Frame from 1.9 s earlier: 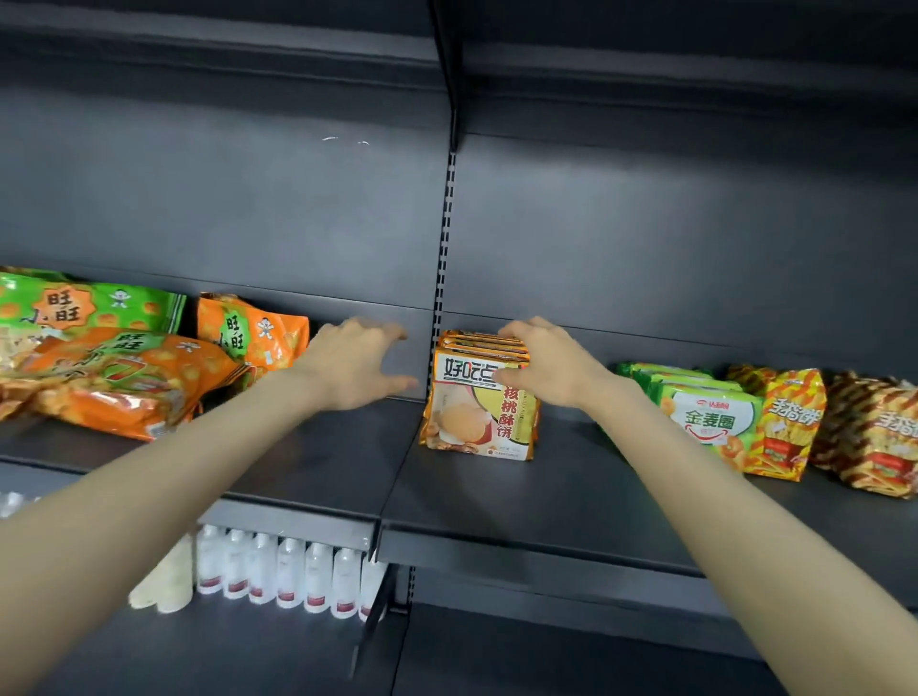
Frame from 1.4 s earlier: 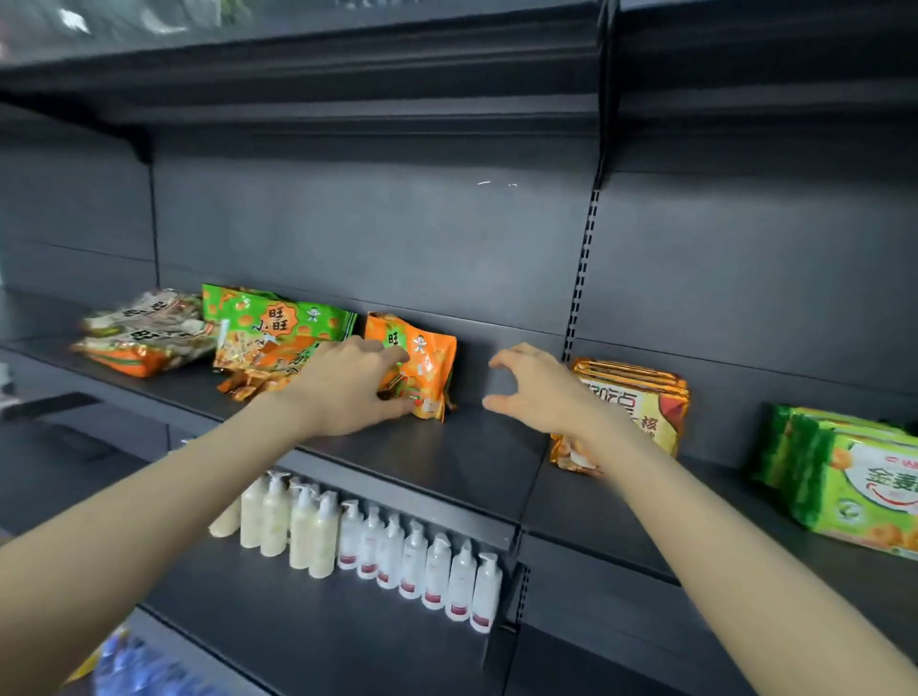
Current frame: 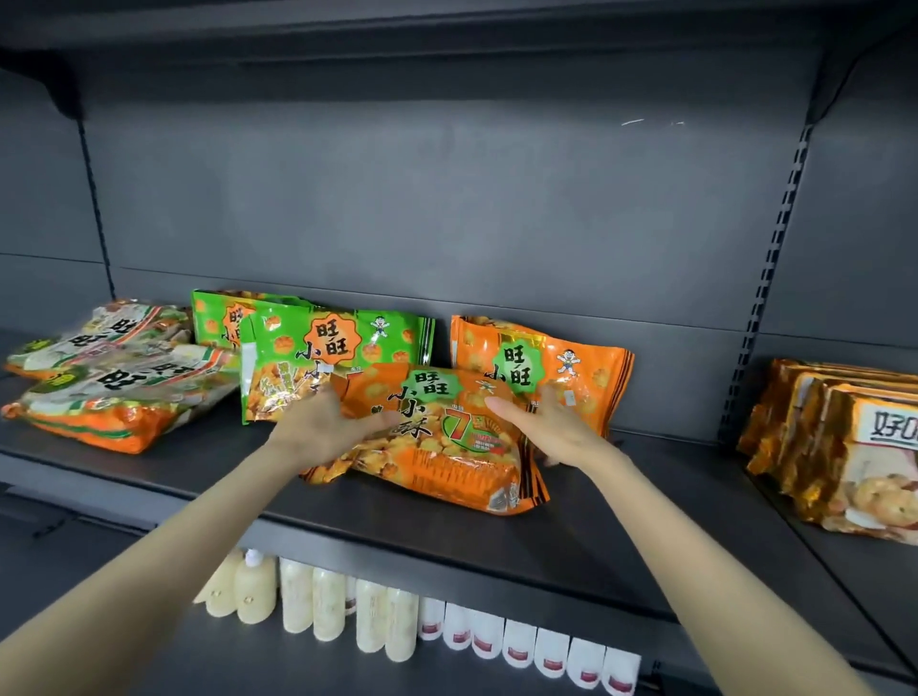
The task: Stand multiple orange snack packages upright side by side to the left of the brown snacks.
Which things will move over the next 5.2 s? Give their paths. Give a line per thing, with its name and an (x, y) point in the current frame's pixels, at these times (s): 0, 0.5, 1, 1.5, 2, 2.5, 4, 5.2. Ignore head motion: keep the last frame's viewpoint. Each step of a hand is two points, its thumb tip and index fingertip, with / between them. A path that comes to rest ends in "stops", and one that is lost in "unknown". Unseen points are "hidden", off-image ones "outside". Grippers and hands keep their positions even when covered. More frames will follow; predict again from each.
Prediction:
orange Want Want snack bag: (430, 438) (447, 425) (510, 423) (528, 412) (531, 405) (532, 407) (555, 410) (555, 410)
green Want Want snack bag: (330, 352) (330, 352) (330, 352) (330, 352) (330, 352) (330, 352) (330, 352) (331, 374)
pair of green Want Want snack bags: (222, 317) (222, 317) (222, 317) (222, 317) (222, 317) (222, 317) (222, 317) (261, 320)
left hand: (403, 407)/(339, 407) (414, 437)/(368, 412) (464, 436)/(428, 353) (485, 439)/(465, 373) (488, 428)/(473, 373) (491, 427)/(481, 399) (286, 387)/(275, 341) (251, 302)/(255, 296)
right hand: (484, 396)/(539, 377) (471, 423)/(530, 361) (541, 438)/(607, 377) (563, 425)/(623, 367) (568, 409)/(616, 368) (570, 408)/(621, 365) (391, 371)/(403, 336) (334, 353)/(413, 333)

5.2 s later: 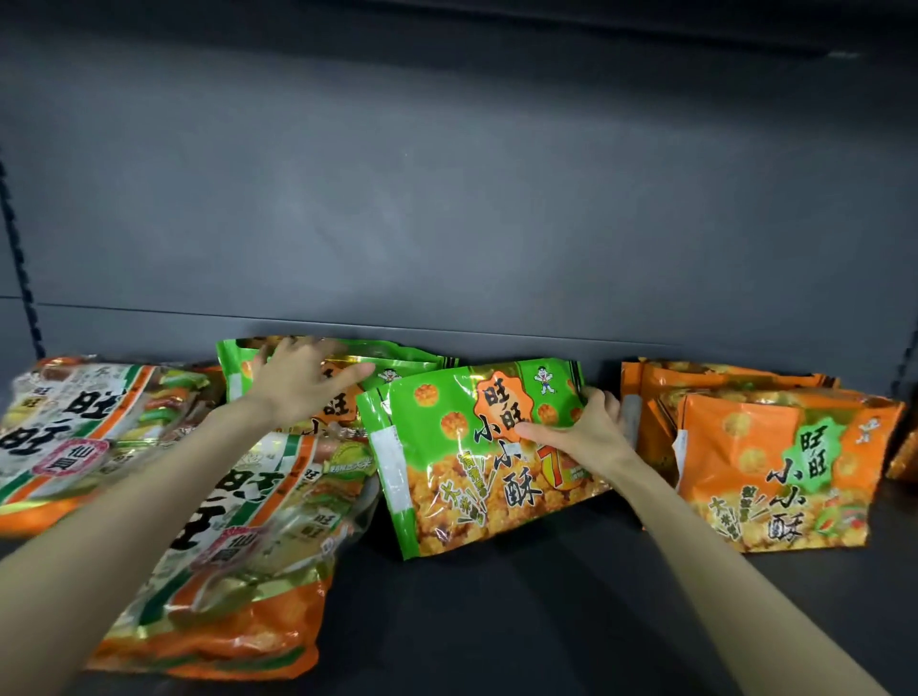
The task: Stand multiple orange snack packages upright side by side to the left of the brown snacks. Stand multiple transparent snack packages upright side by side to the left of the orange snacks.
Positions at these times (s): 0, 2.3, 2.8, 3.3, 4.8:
green Want Want snack bag: (485, 452) (498, 449) (509, 449) (506, 449) (527, 450)
pair of green Want Want snack bags: (330, 376) (499, 359) stops
right hand: (512, 428)/(581, 386) (550, 479)/(583, 412) (559, 470)/(581, 424) (558, 465)/(605, 426) (350, 511)/(366, 454)

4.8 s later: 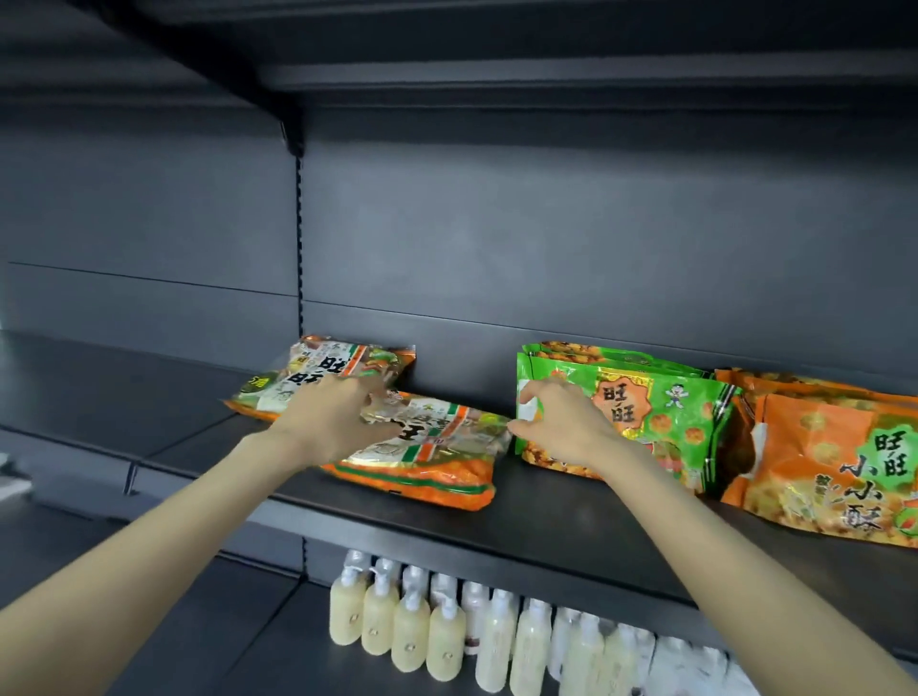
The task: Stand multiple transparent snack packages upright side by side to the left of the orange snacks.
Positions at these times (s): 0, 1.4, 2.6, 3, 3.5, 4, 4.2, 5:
transparent rice cracker bag: (423, 448) (399, 412) (312, 378) (340, 365) (351, 361) stops
second transparent rice cracker bag: (323, 370) (323, 370) (305, 349) (419, 302) (416, 301) (418, 299) (448, 300) hidden
left hand: (403, 423)/(386, 393) (335, 432)/(338, 392) (258, 375)/(275, 365) (292, 396)/(288, 361) (309, 395)/(306, 361) (312, 393)/(315, 376) (311, 372)/(319, 354) (317, 374)/(309, 363)
right hand: (510, 419)/(517, 394) (417, 427)/(443, 413) (331, 376)/(362, 367) (345, 389)/(380, 358) (352, 406)/(384, 359) (362, 394)/(400, 361) (361, 390)/(384, 378) (356, 404)/(387, 400)

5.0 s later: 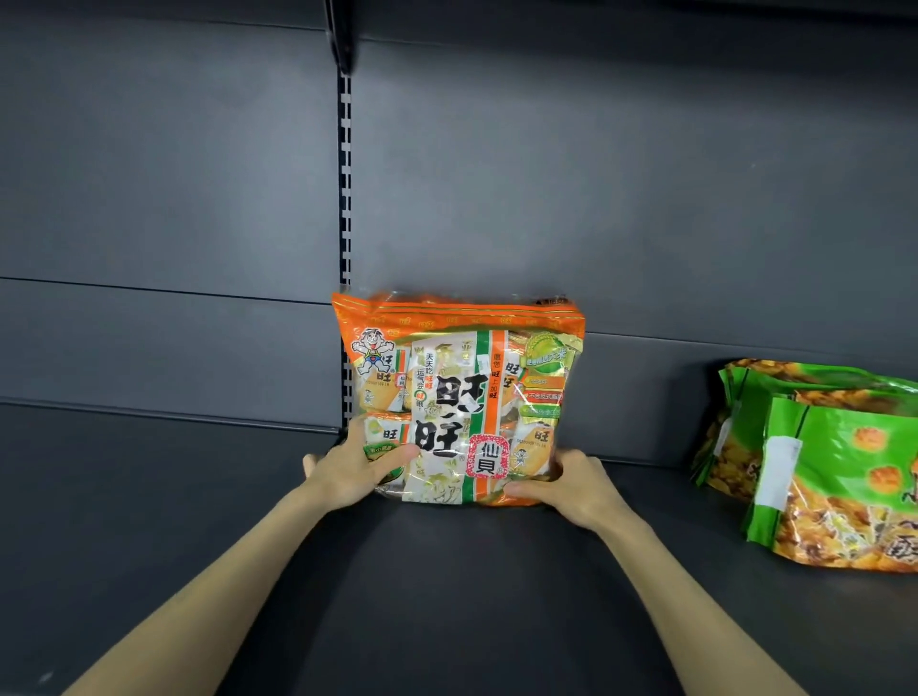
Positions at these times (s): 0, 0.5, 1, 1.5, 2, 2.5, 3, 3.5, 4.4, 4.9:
left hand: (415, 437)/(377, 411) (416, 352)/(384, 331) (408, 339)/(379, 334) (408, 370)/(370, 365) (391, 431)/(377, 405) (417, 489)/(407, 425) (392, 456)/(364, 384) (404, 468)/(370, 376) (395, 479)/(370, 388) (388, 491)/(365, 395)
right hand: (498, 483)/(517, 461) (498, 491)/(525, 421) (495, 484)/(521, 419) (492, 494)/(516, 438) (548, 507)/(556, 459) (557, 478)/(556, 426) (534, 432)/(543, 376) (499, 397)/(548, 354) (463, 418)/(511, 356) (487, 379)/(540, 331)

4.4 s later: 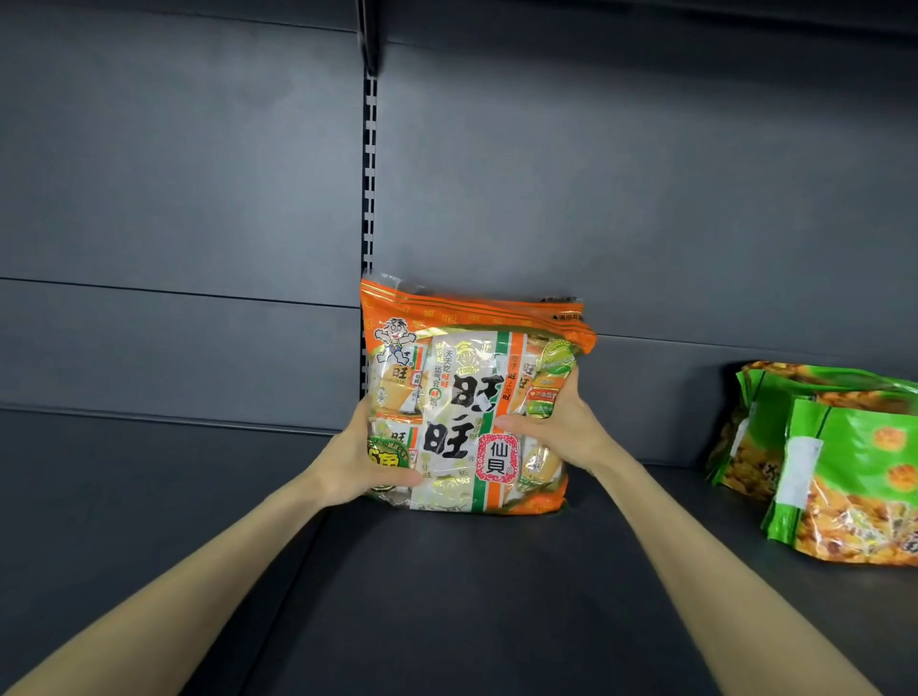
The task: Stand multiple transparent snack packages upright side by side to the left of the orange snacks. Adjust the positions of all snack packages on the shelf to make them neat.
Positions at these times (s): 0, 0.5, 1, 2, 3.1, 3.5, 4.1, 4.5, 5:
green Want Want snack bag: (849, 484) (849, 484) (849, 484) (849, 484) (849, 484) (843, 482) (814, 478) (806, 471) (743, 467)
pair of green Want Want snack bags: (782, 390) (782, 390) (782, 390) (782, 390) (782, 390) (805, 383) (776, 379) (765, 376) (708, 371)
transparent rice cracker bag: (470, 402) (471, 400) (467, 397) (475, 397) (436, 394) stops
left hand: (428, 483)/(395, 391) (420, 495)/(390, 398) (420, 481)/(391, 404) (420, 452)/(398, 435) (896, 450)/(831, 377) (903, 470)/(810, 364) (888, 482)/(789, 377) (850, 477)/(814, 417) (843, 476)/(746, 411)
right hand: (494, 421)/(538, 359) (518, 382)/(566, 334) (511, 375)/(564, 336) (530, 372)/(582, 345) outside outside outside/(917, 380) outside/(907, 388) (910, 448)/(837, 382)

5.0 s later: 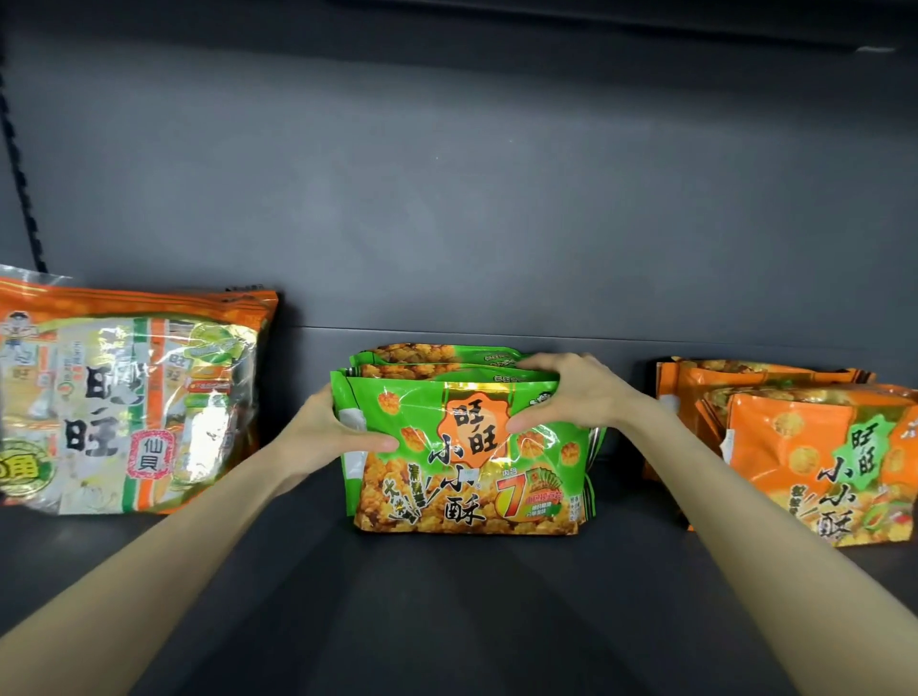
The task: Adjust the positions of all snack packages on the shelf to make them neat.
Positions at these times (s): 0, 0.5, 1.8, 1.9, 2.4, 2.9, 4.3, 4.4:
second orange Want Want snack bag: (746, 377) (746, 377) (746, 377) (746, 377) (746, 377) (746, 377) (746, 377) outside
green Want Want snack bag: (465, 453) (427, 453) (436, 451) (439, 451) (438, 451) (437, 449) (386, 447) (386, 447)
pair of green Want Want snack bags: (445, 359) (414, 359) (421, 356) (422, 356) (420, 356) (423, 357) (403, 355) (403, 355)
left hand: (402, 455)/(393, 396) (361, 481)/(305, 371) (366, 476)/(333, 426) (371, 474)/(336, 430) (370, 477)/(346, 413) (359, 471)/(307, 414) (829, 485)/(758, 405) (828, 487)/(743, 397)
right hand: (501, 423)/(511, 362) (459, 424)/(498, 320) (475, 419)/(489, 365) (478, 419)/(492, 367) (479, 417)/(492, 365) (475, 418)/(504, 351) outside outside

